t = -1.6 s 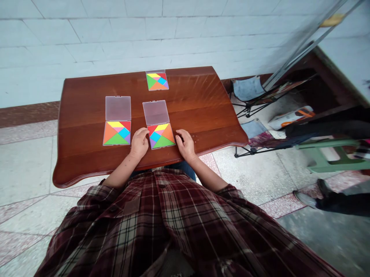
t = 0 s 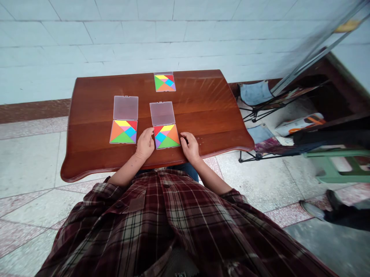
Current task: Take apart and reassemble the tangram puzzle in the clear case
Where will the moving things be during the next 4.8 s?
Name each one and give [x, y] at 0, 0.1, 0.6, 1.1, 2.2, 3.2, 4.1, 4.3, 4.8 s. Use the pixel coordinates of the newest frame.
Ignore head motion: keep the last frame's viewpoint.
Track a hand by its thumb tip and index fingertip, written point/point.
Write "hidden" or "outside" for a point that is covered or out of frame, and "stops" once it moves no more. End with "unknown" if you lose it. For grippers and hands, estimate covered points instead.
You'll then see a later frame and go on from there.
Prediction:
clear plastic case with white base: [125, 120] [125, 120] [125, 120] [125, 120] [126, 123] [139, 131] [141, 130] stops
clear case with assembled tangram: [164, 125] [163, 125] [167, 123] [166, 119] [165, 118] [165, 118] [164, 119] [164, 118] [173, 113]
yellow parallelogram piece: [123, 123] [123, 123] [123, 123] [123, 123] [124, 126] [137, 134] stops
blue square piece: [131, 132] [131, 132] [131, 132] [131, 132] [132, 135] [141, 142] stops
small pink triangle piece: [125, 129] [125, 129] [125, 129] [125, 129] [127, 131] [136, 140] stops
red triangle piece: [134, 124] [134, 124] [134, 124] [134, 124] [135, 127] [148, 132] stops
large green triangle piece: [123, 138] [123, 138] [123, 138] [123, 138] hidden [141, 150] [146, 148] stops
small purple triangle piece: [134, 138] [134, 138] [134, 138] [134, 138] [135, 140] hidden [148, 147] stops
large orange triangle piece: [116, 132] [116, 132] [116, 132] [116, 130] [117, 131] [134, 144] [137, 144] stops
left hand: [150, 140]/[154, 129] [154, 143]/[155, 131] [163, 148]/[160, 134] [119, 133]/[114, 125] [140, 140]/[119, 128] [131, 149]/[128, 142] [131, 142]/[133, 141] stops
right hand: [183, 138]/[180, 135] [181, 139]/[180, 134] [177, 144]/[179, 136] [178, 139]/[179, 133] [180, 139]/[179, 133] [149, 145]/[145, 138] [164, 132]/[172, 120] [156, 128]/[164, 114] [170, 123]/[171, 114]

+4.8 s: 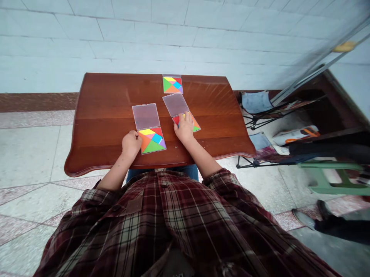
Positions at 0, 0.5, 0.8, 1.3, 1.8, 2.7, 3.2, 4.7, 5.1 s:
clear plastic case with white base: [149, 129] [157, 129] [158, 130] [158, 129] [152, 129] stops
yellow parallelogram piece: [147, 132] [152, 133] [154, 133] [159, 125] [177, 135] stops
blue square piece: [157, 138] [157, 138] [157, 138] [157, 138] [157, 138] [161, 141] [179, 141] hidden hidden
small pink triangle piece: [151, 136] [151, 136] [151, 136] [151, 136] [151, 136] [151, 136] [151, 136] [165, 135] [180, 137]
left hand: [138, 137]/[139, 138] [146, 138]/[148, 138] [146, 138]/[148, 138] [146, 137]/[148, 138] [141, 138]/[143, 135] stops
right hand: [176, 124]/[178, 115] [155, 136]/[155, 132] [156, 138]/[157, 132] [162, 129]/[165, 129] [177, 138]/[176, 133] [159, 142]/[155, 136] [179, 137]/[179, 137] [163, 134]/[163, 131] [163, 131]/[162, 130]

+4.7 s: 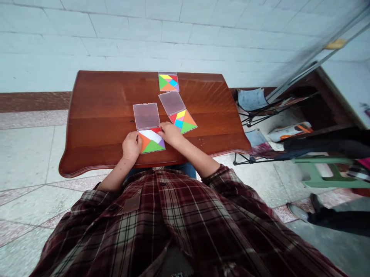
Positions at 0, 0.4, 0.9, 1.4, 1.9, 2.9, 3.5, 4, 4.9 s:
small pink triangle piece: [161, 134] [177, 135] [177, 135] [177, 135] [177, 135] [177, 135] hidden hidden hidden
red triangle piece: [157, 130] [156, 131] [156, 131] [151, 135] [149, 134] [167, 131] stops
large green triangle piece: [152, 147] [152, 147] [152, 147] [152, 147] [152, 147] [148, 147] [177, 136] hidden hidden
right hand: [160, 133]/[160, 130] [160, 129]/[159, 128] [160, 135]/[158, 131] [155, 136]/[154, 131] [155, 136]/[153, 133] [152, 151]/[154, 141] [181, 135]/[184, 135] [171, 140]/[168, 137] [160, 145]/[156, 142]

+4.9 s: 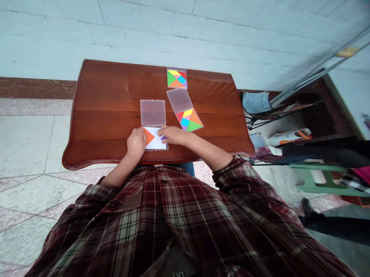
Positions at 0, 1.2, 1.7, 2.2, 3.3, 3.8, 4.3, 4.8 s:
small purple triangle piece: [165, 139] [165, 143] [166, 142] [178, 144] stops
large orange triangle piece: [149, 137] [149, 137] [149, 137] [149, 137] [175, 138] [169, 138] stops
right hand: [164, 142]/[160, 138] [165, 147]/[162, 140] [167, 144]/[166, 144] [178, 140]/[176, 140] [178, 136]/[178, 134] [175, 137]/[172, 133] [180, 134]/[176, 133] [187, 139]/[192, 132]

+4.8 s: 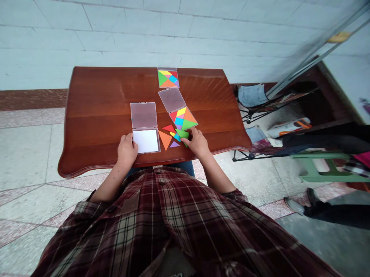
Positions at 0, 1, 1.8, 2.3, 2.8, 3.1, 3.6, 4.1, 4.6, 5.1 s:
clear case with assembled tangram: [177, 110] [177, 110] [177, 110] [177, 110] [177, 110] [177, 110] [178, 108] [185, 108] [189, 108] [189, 108]
large green triangle piece: [183, 135] [184, 135] [193, 134] [193, 129] [193, 129] [197, 130] [198, 130] [204, 129] [205, 126] [161, 126]
left hand: [133, 143]/[134, 136] [133, 143]/[135, 137] [165, 150]/[165, 151] [167, 147]/[168, 147] [174, 145]/[173, 139] [182, 149]/[182, 134] [172, 116]/[174, 115] [179, 119]/[181, 122] [173, 111]/[175, 111] [127, 133]/[130, 133]
right hand: [182, 139]/[187, 131] [183, 140]/[186, 130] [191, 141]/[189, 134] [189, 137]/[189, 129] [190, 137]/[191, 129] [192, 137]/[193, 131] [192, 137]/[193, 132] [196, 137]/[197, 132] [196, 134]/[196, 131] [163, 130]/[165, 129]

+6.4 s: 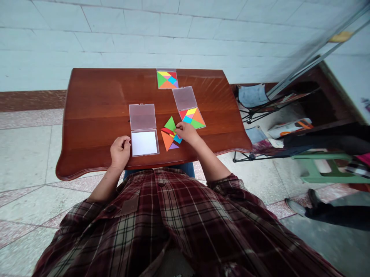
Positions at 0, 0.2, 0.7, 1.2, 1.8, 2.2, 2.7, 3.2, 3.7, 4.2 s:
red triangle piece: [167, 131] [167, 131] [167, 131] [167, 131] [166, 130] [158, 141] [154, 145] [154, 144] [154, 149] [154, 148]
right hand: [174, 131]/[176, 129] [170, 132]/[173, 124] [171, 130]/[169, 121] [174, 125]/[174, 120] [169, 132]/[168, 130] [161, 138]/[162, 137] [156, 143]/[159, 142] [157, 143]/[159, 143] [157, 146]/[161, 148] [158, 150]/[149, 141]

